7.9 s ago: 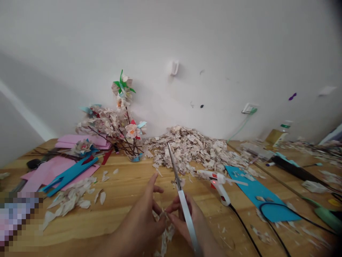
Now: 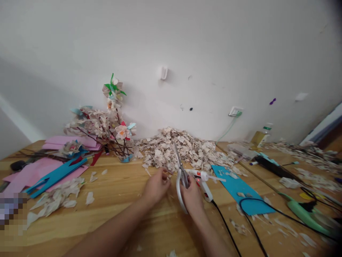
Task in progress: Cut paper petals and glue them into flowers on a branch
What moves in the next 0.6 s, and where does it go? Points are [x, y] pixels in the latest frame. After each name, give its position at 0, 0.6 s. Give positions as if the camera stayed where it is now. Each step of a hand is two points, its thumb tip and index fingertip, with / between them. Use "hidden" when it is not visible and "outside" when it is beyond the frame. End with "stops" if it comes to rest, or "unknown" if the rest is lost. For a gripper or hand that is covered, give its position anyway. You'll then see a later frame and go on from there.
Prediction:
white-handled scissors: [181, 173] [167, 182]
crumpled cream paper scrap: [166, 173] [151, 197]
left hand: [170, 180]/[169, 173] [145, 193]/[147, 189]
right hand: [179, 180]/[181, 179] [154, 204]/[161, 194]

